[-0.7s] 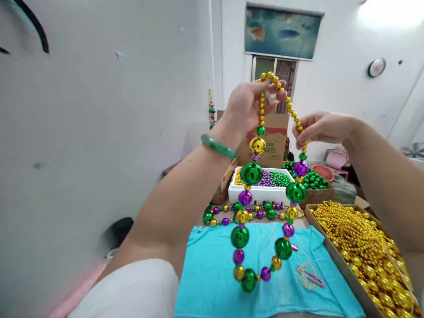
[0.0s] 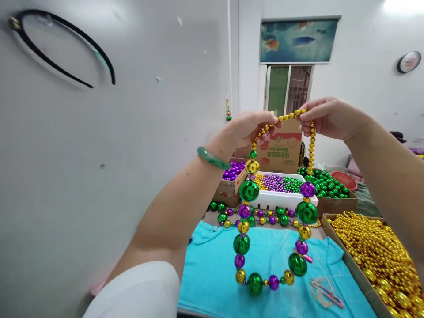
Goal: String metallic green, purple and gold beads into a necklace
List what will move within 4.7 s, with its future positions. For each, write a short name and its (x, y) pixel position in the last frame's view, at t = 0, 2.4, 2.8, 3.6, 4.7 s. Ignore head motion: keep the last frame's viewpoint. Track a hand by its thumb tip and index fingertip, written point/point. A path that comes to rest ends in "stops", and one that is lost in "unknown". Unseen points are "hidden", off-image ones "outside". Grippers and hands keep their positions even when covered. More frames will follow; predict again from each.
green, purple and gold bead necklace: (273, 212) hidden hidden outside outside
left hand: (281, 122)/(278, 129) outside outside outside outside

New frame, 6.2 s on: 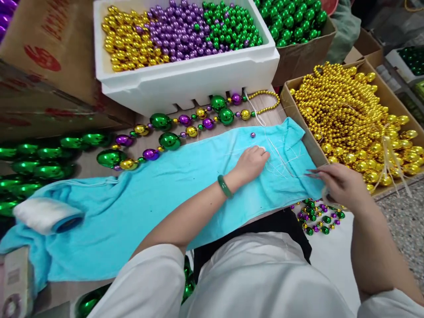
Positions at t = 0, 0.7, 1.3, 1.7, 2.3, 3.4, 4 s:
pink thread snips: (317, 173) (297, 175) stops
cream-handled scissors: (329, 191) (315, 176) (320, 184) stops
long beading needle with white thread: (277, 159) (246, 153) (270, 143) (292, 138) (321, 135) (289, 91) (266, 148)
left hand: (266, 158)/(265, 158) (239, 153)/(238, 155) (237, 142)/(239, 144) (252, 139)/(252, 140) (313, 143)/(317, 133) unknown
right hand: (319, 175)/(313, 173) (310, 168)/(310, 171) (321, 142)/(318, 144) (343, 140)/(338, 141) (330, 129)/(325, 130) (351, 102)/(351, 104) (304, 155)/(301, 159)

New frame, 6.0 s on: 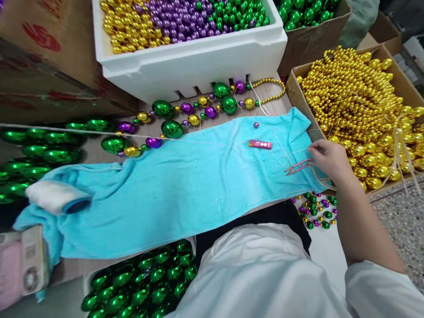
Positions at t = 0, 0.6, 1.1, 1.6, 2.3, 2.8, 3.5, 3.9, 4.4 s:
long beading needle with white thread: (278, 150) (263, 160) (242, 165) (253, 163) (229, 164) (222, 166) (220, 156) (222, 160) (222, 160)
right hand: (311, 150)/(308, 151) (294, 146)/(291, 147) (284, 142)/(284, 144) (292, 144)/(289, 136) (242, 168)/(243, 170) (223, 177)/(225, 178) (252, 158)/(254, 146) (237, 165)/(239, 165) (225, 167)/(229, 168)

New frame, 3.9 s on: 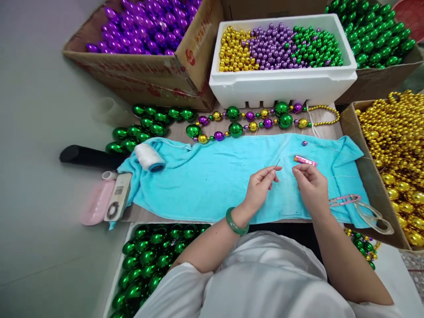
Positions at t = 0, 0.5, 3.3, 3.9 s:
long beading needle with white thread: (280, 163) (283, 162) (255, 173) (276, 172)
left hand: (275, 172)/(282, 169) (281, 174)/(283, 165) (303, 184)/(301, 184) (276, 176)/(277, 176)
right hand: (293, 170)/(292, 171) (287, 168)/(288, 171) (303, 182)/(293, 175) (278, 175)/(281, 181)

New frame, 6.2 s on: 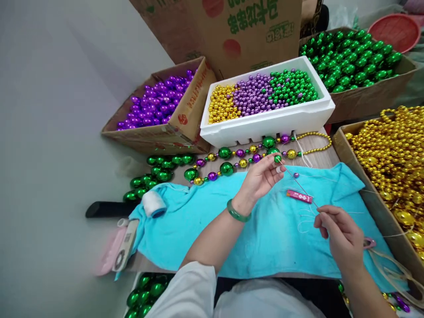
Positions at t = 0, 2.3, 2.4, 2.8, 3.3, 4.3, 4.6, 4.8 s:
long beading needle with white thread: (303, 190) hidden hidden (251, 194) (259, 194) (261, 199) (266, 199) (268, 199)
small green bead: (278, 159) hidden hidden (269, 214) (277, 214) (278, 215) (279, 212) (281, 212)
large purple bead: hidden (155, 108) (181, 129) (217, 175) (224, 178) (227, 179) (233, 183) (236, 183)
left hand: (275, 158)/(279, 155) (161, 108)/(160, 103) (170, 125)/(175, 118) (207, 173)/(219, 169) (219, 177)/(226, 176) (225, 181)/(222, 171) (237, 191)/(221, 169) (237, 191)/(225, 168)

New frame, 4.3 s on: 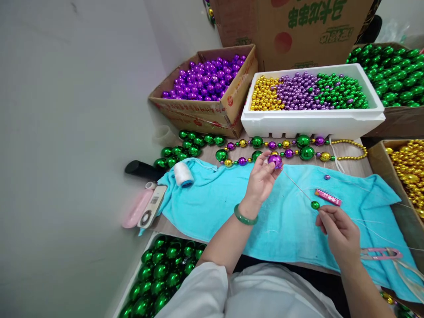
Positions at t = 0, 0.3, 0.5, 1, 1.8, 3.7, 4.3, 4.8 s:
long beading needle with white thread: (298, 187) (302, 189) (304, 189) (308, 190) (307, 192) (314, 177) (319, 171) (299, 173)
small green bead: (315, 205) (315, 203) (317, 203) (319, 204) (318, 203) (338, 199) (337, 196) (321, 197)
large purple bead: (274, 162) (284, 166) (287, 166) (293, 168) (293, 171) (330, 191) (330, 187) (312, 187)
small gold bead: hidden hidden hidden hidden hidden hidden (292, 114) (286, 153)
left hand: (274, 163)/(269, 154) (289, 173)/(272, 151) (291, 173)/(276, 150) (298, 176)/(282, 151) (297, 179)/(287, 155) (275, 95)/(271, 91) (288, 108)/(293, 108) (283, 150)/(289, 150)
right hand: (320, 212)/(317, 213) (321, 210)/(318, 211) (322, 210)/(319, 210) (324, 209)/(322, 210) (321, 208)/(320, 209) (337, 203)/(336, 201) (338, 201)/(337, 200) (324, 203)/(324, 203)

